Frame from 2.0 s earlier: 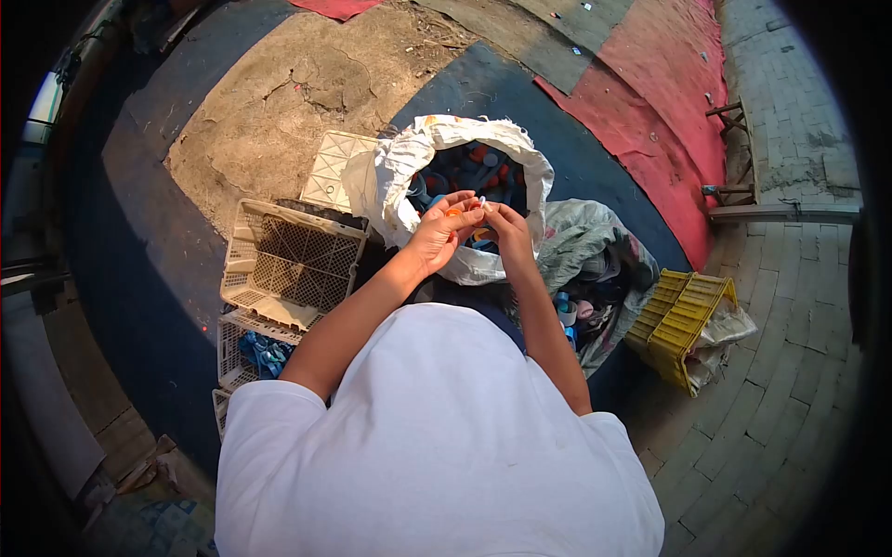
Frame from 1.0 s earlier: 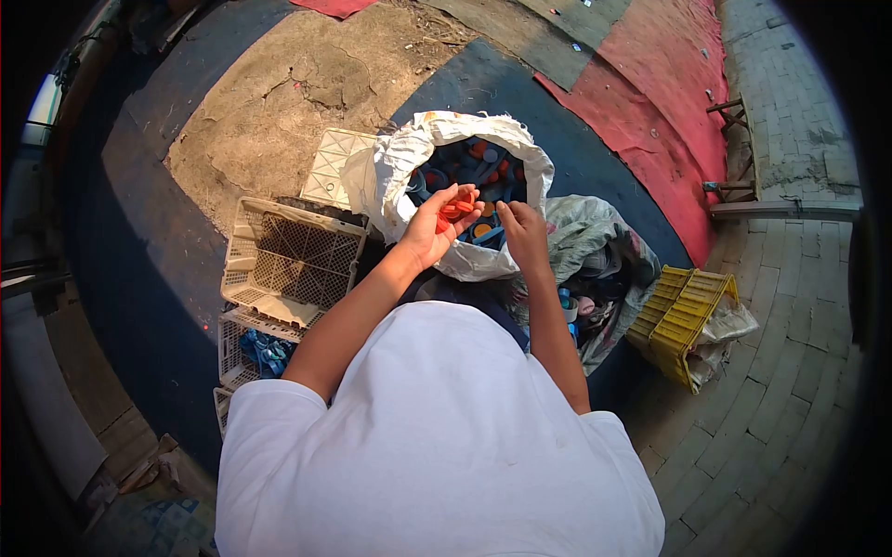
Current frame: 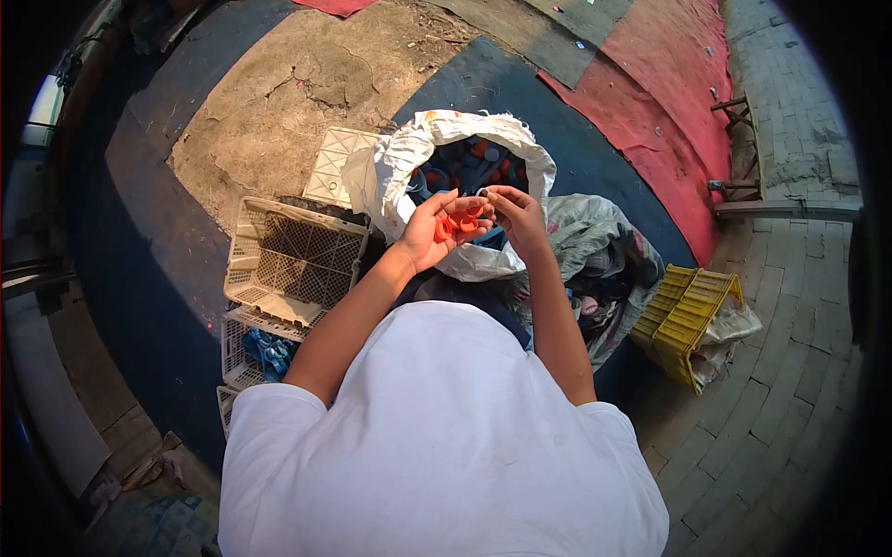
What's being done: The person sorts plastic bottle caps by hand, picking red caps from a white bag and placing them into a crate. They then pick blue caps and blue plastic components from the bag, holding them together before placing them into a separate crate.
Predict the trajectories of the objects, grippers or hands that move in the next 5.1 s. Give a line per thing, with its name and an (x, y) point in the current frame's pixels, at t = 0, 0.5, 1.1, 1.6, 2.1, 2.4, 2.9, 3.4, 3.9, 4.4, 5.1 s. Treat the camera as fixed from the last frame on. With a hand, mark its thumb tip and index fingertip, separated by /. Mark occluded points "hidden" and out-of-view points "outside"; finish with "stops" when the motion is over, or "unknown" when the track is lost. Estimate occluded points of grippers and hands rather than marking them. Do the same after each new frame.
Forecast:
handful of red bottle caps: (456, 223) (445, 214) (414, 217) (420, 216) (419, 213) (422, 212) (425, 217) (429, 217) (424, 218) (430, 210) (442, 209)
left hand: (451, 190)/(484, 202) (434, 186)/(466, 186) (399, 188)/(430, 190) (404, 187)/(430, 191) (403, 179)/(426, 179) (400, 173)/(424, 185) (413, 181)/(423, 187) (413, 185)/(434, 180) (405, 187)/(430, 181) (412, 181)/(436, 176) (433, 180)/(452, 177)
right hand: (493, 193)/(486, 191) (503, 204)/(501, 198) (498, 177)/(506, 175) (494, 173)/(501, 172) (474, 185)/(475, 183) (439, 208)/(438, 202) (483, 185)/(482, 177) (464, 219)/(462, 216) (461, 219)/(463, 219) (484, 186)/(481, 180) (461, 201)/(457, 187)

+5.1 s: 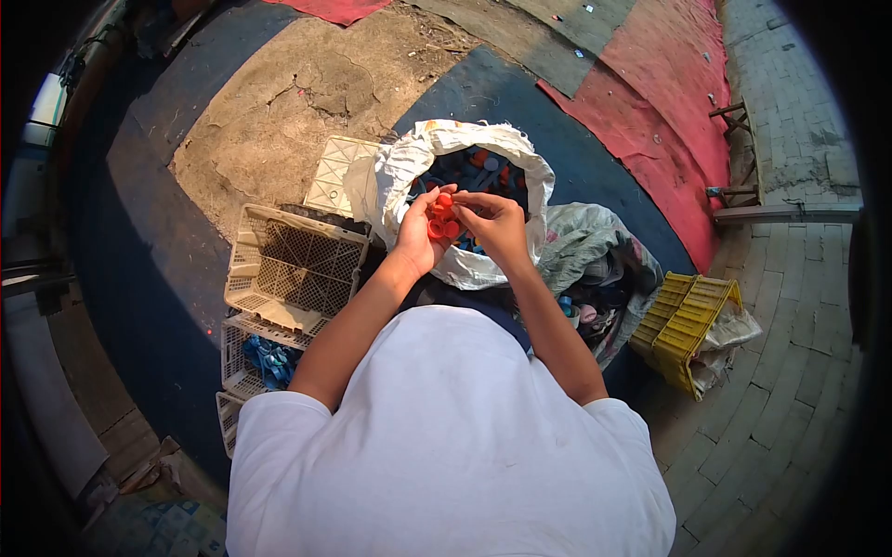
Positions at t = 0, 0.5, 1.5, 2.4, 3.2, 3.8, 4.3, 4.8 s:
handful of red bottle caps: (442, 219) (435, 220) (437, 232) (433, 224) (432, 218) (434, 200) (443, 197) (437, 211)
left hand: (433, 189)/(451, 187) (422, 191)/(438, 190) (415, 202)/(434, 201) (414, 199)/(434, 195) (408, 195)/(430, 184) (405, 178)/(439, 155) (415, 174)/(441, 159) (419, 191)/(446, 177)
right hand: (460, 210)/(456, 196) (490, 178)/(488, 173) (476, 156)/(483, 150) (470, 196)/(470, 185) (440, 244)/(440, 219) (493, 176)/(467, 153) (500, 178)/(472, 161) (502, 195)/(474, 174)

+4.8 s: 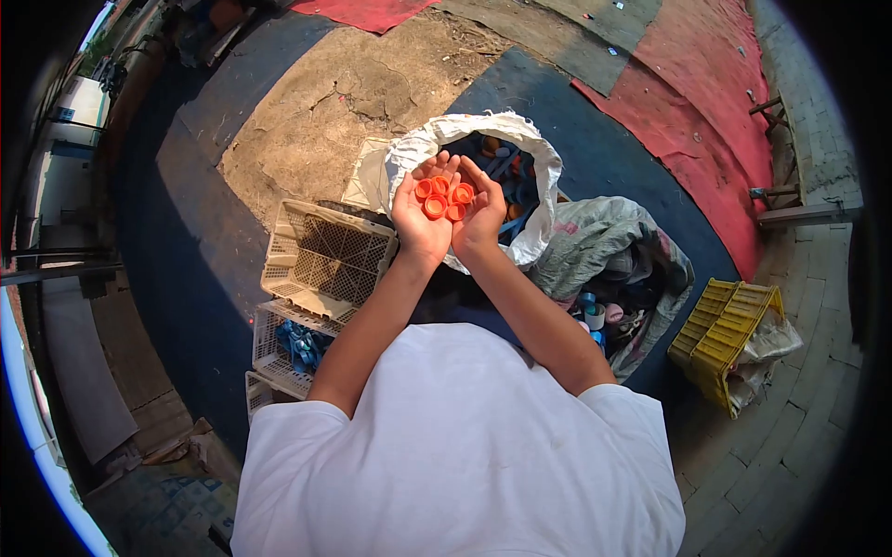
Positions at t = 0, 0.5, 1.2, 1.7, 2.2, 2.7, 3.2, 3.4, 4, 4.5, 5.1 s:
handful of red bottle caps: (443, 198) (406, 276) (330, 380) (325, 436) (326, 420) (310, 411) (310, 411) (310, 411) (310, 411) hidden hidden
left hand: (408, 172)/(433, 159) (360, 275)/(378, 261) (278, 420)/(279, 407) (289, 467)/(285, 456) (294, 458)/(294, 447) (290, 457)/(296, 442) (311, 450)/(312, 444) (303, 435)/(302, 428) (312, 372)/(315, 357) (394, 286)/(415, 272) (406, 229)/(430, 218)
right hand: (487, 173)/(464, 156) (421, 246)/(397, 242) (302, 384)/(291, 389) (290, 442)/(289, 446) (295, 426)/(306, 422) (286, 426)/(301, 420) (325, 407)/(331, 405) (352, 384)/(356, 380) (416, 357)/(411, 343) (492, 275)/(490, 267) (487, 206)/(492, 188)

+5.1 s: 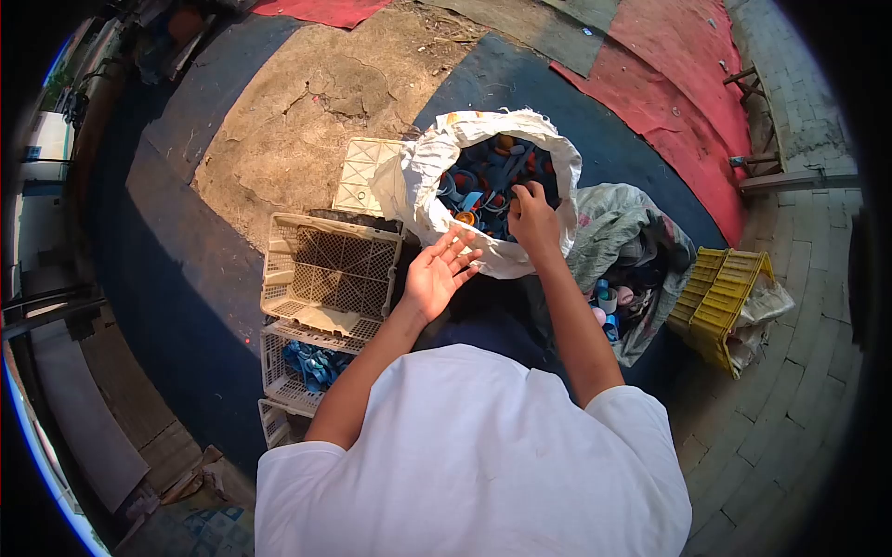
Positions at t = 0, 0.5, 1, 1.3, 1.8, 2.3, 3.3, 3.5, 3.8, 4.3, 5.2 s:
large gray-blue round cap: hidden (519, 193) (483, 212) (444, 239) (442, 238) (441, 240) (446, 225) (445, 225) (450, 223) (453, 223) (452, 247)
small teal bottle cap: hidden hidden hidden hidden hidden hidden hidden hidden (465, 207) (429, 220) (429, 246)
left hand: (440, 243)/(461, 228) (437, 239)/(462, 232) (440, 205)/(474, 205) (428, 204)/(456, 198) (427, 208)/(453, 201) (426, 208)/(452, 204) (435, 195)/(459, 194) (434, 194)/(460, 193) (433, 192)/(461, 189) (432, 195)/(454, 182) (429, 222)/(446, 206)
right hand: (514, 209)/(517, 190) (512, 200)/(529, 173) (477, 228)/(501, 192) (458, 272)/(474, 209) (506, 219)/(512, 197) (508, 220)/(517, 197) (512, 218)/(516, 206) (510, 218)/(516, 208) (471, 215)/(481, 201) (526, 203)/(520, 201) (499, 239)/(499, 226)

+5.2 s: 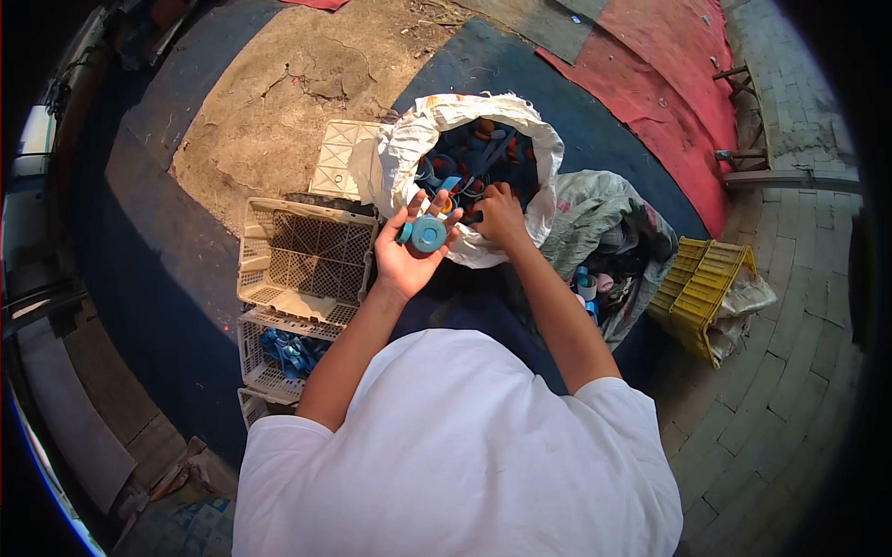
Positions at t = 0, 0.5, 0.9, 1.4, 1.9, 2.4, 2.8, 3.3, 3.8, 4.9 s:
large gray-blue round cap: (428, 234) (419, 226) (425, 218) (429, 217) (421, 223) (423, 218) (430, 202) (419, 209) (410, 216) (408, 207)
small teal bottle cap: (404, 233) (397, 222) (404, 214) (409, 211) (399, 215) (400, 212) (400, 206) (398, 200) (387, 208) (385, 203)
small teal bottle cap: hidden (485, 194) (489, 186) (440, 186) (426, 199) (428, 196) (438, 186) (420, 187) (410, 194) (410, 187)
blue cup-shaped plastic piece: hidden hidden hidden hidden hidden (502, 190) (415, 216) (404, 227) (397, 234) (397, 226)
left hand: (405, 208)/(423, 192) (397, 200)/(418, 183) (405, 192)/(427, 177) (408, 191)/(433, 172) (401, 195)/(423, 178) (402, 191)/(425, 176) (413, 182)/(435, 169) (394, 185)/(414, 165) (387, 193)/(405, 174) (385, 186)/(404, 167)
right hand: (478, 225)/(478, 212) (479, 200)/(489, 198) (489, 188)/(485, 195) (447, 205)/(450, 185) (512, 182)/(521, 178) (499, 183)/(504, 180) (430, 240)/(427, 232) (495, 192)/(494, 180) (496, 185)/(497, 177) (488, 177)/(494, 174)

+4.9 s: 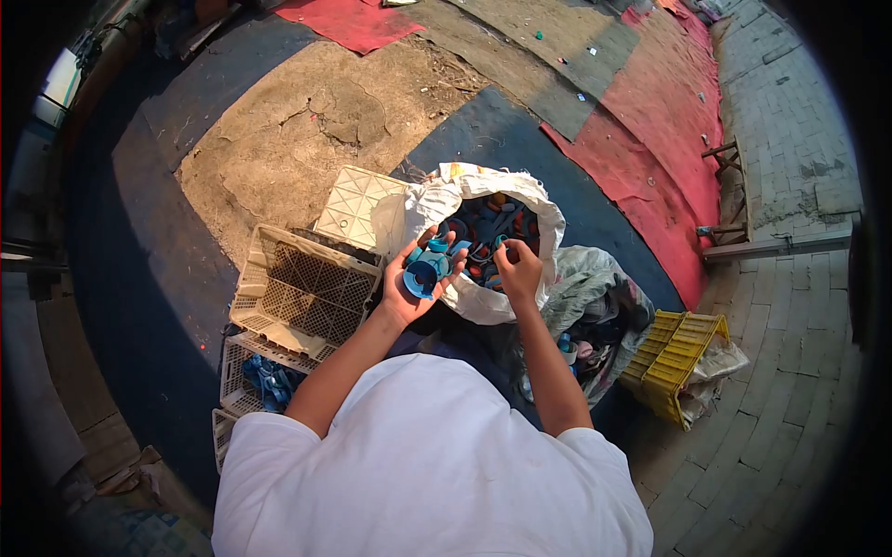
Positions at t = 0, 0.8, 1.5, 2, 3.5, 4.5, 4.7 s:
large gray-blue round cap: (433, 263) (442, 236) (423, 241) (344, 346) (256, 414) hidden hidden
small teal bottle cap: (414, 256) (421, 229) (403, 245) hidden hidden hidden hidden
small teal bottle cap: (438, 245) (444, 219) (425, 216) (339, 329) hidden hidden hidden
blue cup-shaped plastic piece: (421, 278) (434, 253) (441, 253) (370, 350) (264, 421) hidden hidden
left hand: (416, 241)/(436, 227) (420, 214)/(445, 195) (392, 221)/(409, 200) (318, 342)/(327, 322) (253, 438)/(257, 420) (267, 430)/(268, 421) (281, 406)/(273, 389)
right hand: (500, 245)/(504, 244) (500, 232)/(491, 206) (480, 219)/(455, 197) (375, 312)/(354, 303) (261, 402)/(268, 399) (345, 389)/(345, 384) (383, 386)/(385, 379)

